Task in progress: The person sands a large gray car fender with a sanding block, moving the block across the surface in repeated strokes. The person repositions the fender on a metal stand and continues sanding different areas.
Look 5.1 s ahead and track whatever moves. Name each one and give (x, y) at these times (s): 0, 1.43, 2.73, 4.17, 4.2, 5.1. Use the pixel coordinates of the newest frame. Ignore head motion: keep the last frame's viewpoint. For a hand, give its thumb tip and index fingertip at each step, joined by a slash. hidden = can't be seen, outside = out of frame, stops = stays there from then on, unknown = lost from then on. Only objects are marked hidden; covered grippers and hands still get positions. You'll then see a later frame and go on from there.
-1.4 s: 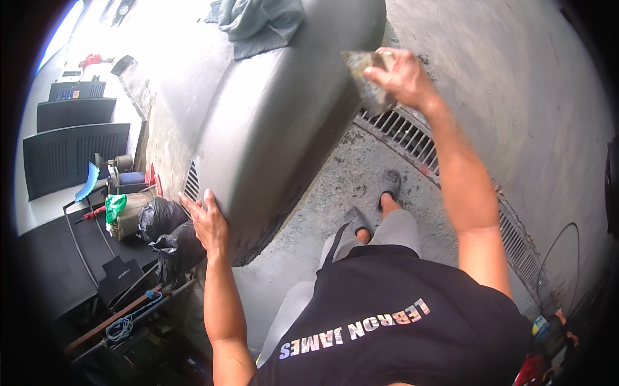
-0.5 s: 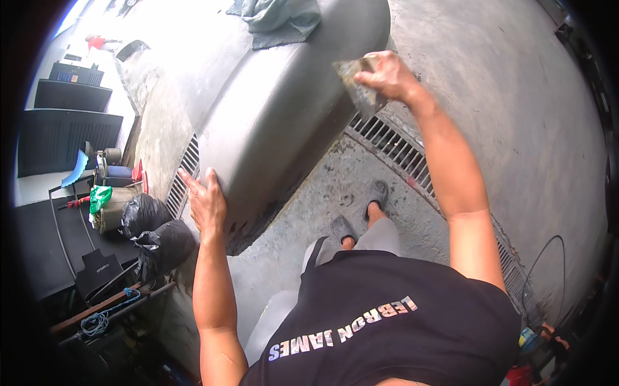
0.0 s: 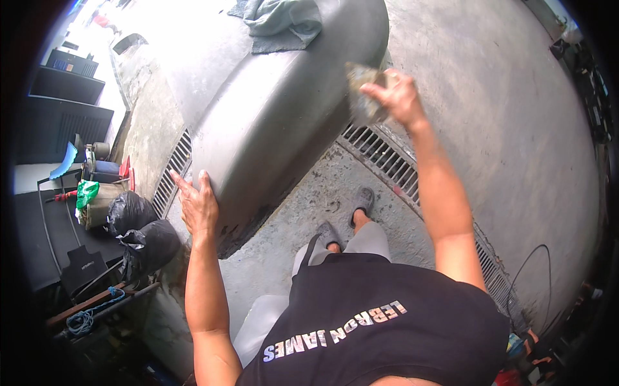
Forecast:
flat metal putty scraper with pale grip: (366, 93) (320, 100) (365, 141) (456, 205) (454, 203) (425, 148)
left hand: (202, 173)/(171, 172) (211, 174)/(175, 175) (208, 165)/(171, 167) (173, 173)/(164, 175) (171, 176)/(160, 176) (162, 204)/(157, 206)
right hand: (361, 90)/(369, 88) (324, 89)/(329, 83) (372, 133)/(368, 124) (463, 206)/(464, 205) (462, 203)/(463, 202) (422, 150)/(422, 147)

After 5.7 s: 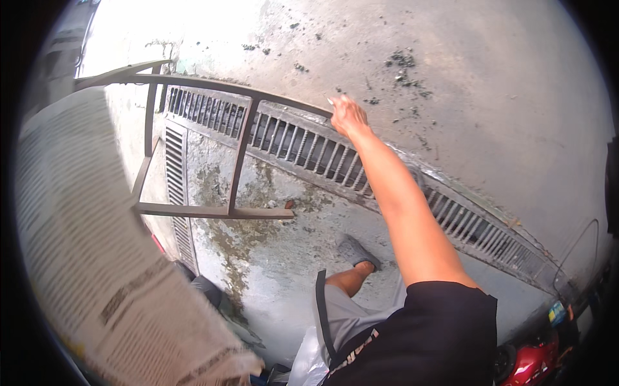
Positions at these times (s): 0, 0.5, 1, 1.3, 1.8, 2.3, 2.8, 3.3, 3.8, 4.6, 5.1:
flat metal putty scraper with pale grip: (331, 102) (285, 147) (278, 145) (337, 195) (458, 86) (499, 252) (488, 295) (522, 334) (482, 363) outside outside
left hand: outside outside/(164, 382) (149, 380)/(153, 372) (177, 383)/(179, 376) (183, 370)/(189, 367) (186, 370)/(188, 365) (179, 367)/(180, 360) (176, 367)/(178, 358) (174, 365)/(174, 354) stops
right hand: (336, 113)/(333, 104) (293, 150)/(290, 145) (290, 135)/(292, 137) (331, 196)/(335, 190) (461, 90)/(461, 84) (504, 264)/(504, 246) (490, 306)/(493, 289) (519, 341)/(527, 322) (479, 370)/(492, 354) outside/(427, 384) outside

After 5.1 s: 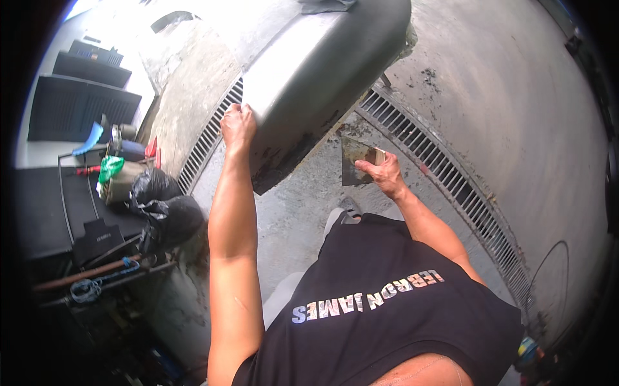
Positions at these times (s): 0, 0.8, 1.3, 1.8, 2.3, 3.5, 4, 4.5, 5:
flat metal putty scraper with pale grip: (361, 161) (356, 147) (370, 107) (355, 126) (355, 120) (379, 126) (399, 141) (394, 177) (341, 128)
left hand: (244, 104)/(241, 108) (259, 105)/(244, 88) (252, 97)/(239, 83) (251, 98)/(237, 82) (253, 98)/(237, 81) (249, 94)/(237, 78) (261, 97)/(254, 73) (270, 90)/(249, 70) (257, 92)/(240, 74)
right hand: (360, 163)/(362, 160) (356, 145)/(358, 135) (375, 104)/(374, 109) (360, 119)/(361, 123) (360, 118)/(360, 119) (382, 122)/(384, 118) (402, 143)/(409, 133) (400, 178)/(404, 162) (340, 147)/(347, 131)

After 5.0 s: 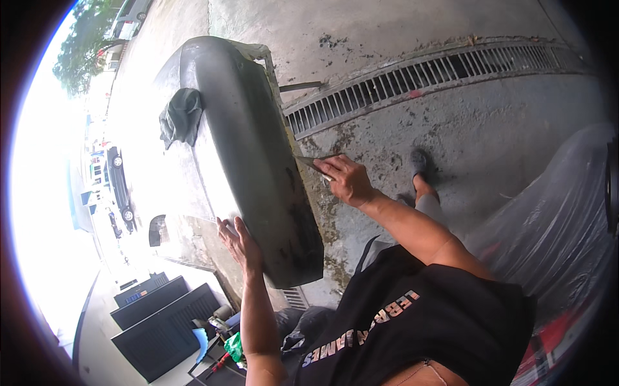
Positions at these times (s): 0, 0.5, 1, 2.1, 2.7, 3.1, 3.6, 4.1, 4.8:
flat metal putty scraper with pale grip: (311, 165) (297, 163) (294, 160) (290, 155) (288, 149) (294, 164) (279, 111) stops
left hand: (236, 218)/(217, 218) (234, 219)/(216, 219) (233, 222)/(216, 221) (232, 226)/(214, 223) (232, 226)/(211, 225) (233, 227)/(212, 226) (234, 228)/(214, 227) (238, 230)/(214, 227) (240, 233)/(217, 230)
right hand: (331, 176)/(317, 162) (316, 170)/(300, 155) (317, 167)/(299, 151) (312, 169)/(297, 152) (304, 165)/(296, 149) (311, 168)/(300, 154) (299, 126)/(287, 113) (299, 124)/(287, 111) (292, 114)/(284, 103)

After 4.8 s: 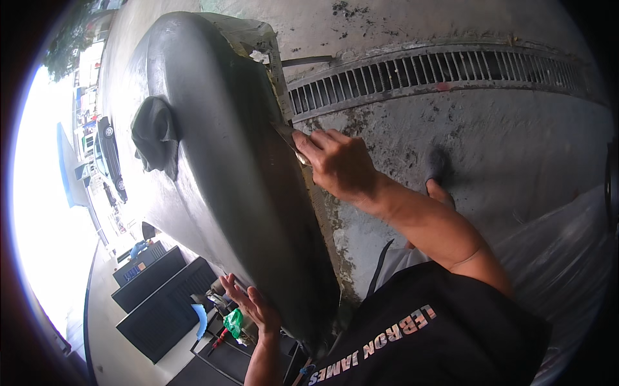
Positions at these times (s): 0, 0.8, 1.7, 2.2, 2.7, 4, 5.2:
flat metal putty scraper with pale grip: (288, 139) (276, 124) (294, 65) (284, 61) (361, 125) (310, 242) (323, 248)
left hand: (248, 288)/(219, 273) (254, 289)/(225, 276) (254, 290)/(225, 276) (252, 287)/(222, 274) (251, 284)/(222, 274) (243, 268)/(214, 258) (252, 270)/(218, 262)
right hand: (308, 144)/(298, 128) (305, 127)/(278, 101) (310, 76)/(300, 63) (302, 80)/(285, 61) (369, 135)/(364, 122) (324, 253)/(314, 238) (335, 252)/(328, 239)

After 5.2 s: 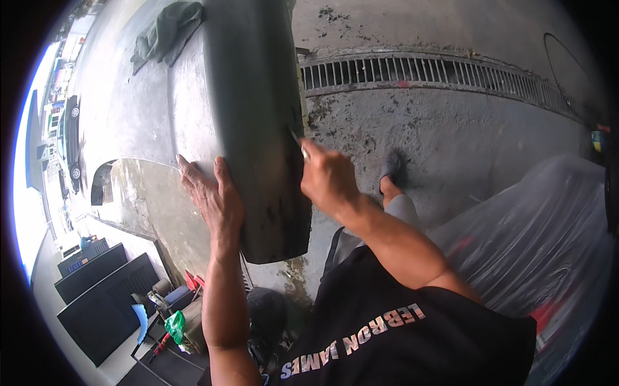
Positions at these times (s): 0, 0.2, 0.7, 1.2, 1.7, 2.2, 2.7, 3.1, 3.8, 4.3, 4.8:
flat metal putty scraper with pale grip: (298, 142) (300, 133) (305, 94) (310, 123) (302, 117) (311, 120) (339, 109) (304, 135) (303, 116) (325, 97) (394, 93)
right hand: (310, 146)/(304, 133) (308, 148)/(302, 136) (309, 114)/(307, 101) (316, 133)/(310, 118) (310, 124)/(304, 107) (311, 117)/(309, 105) (342, 113)/(345, 105) (313, 147)/(299, 126) (314, 130)/(303, 110) (336, 113)/(336, 111) (405, 106)/(408, 100)

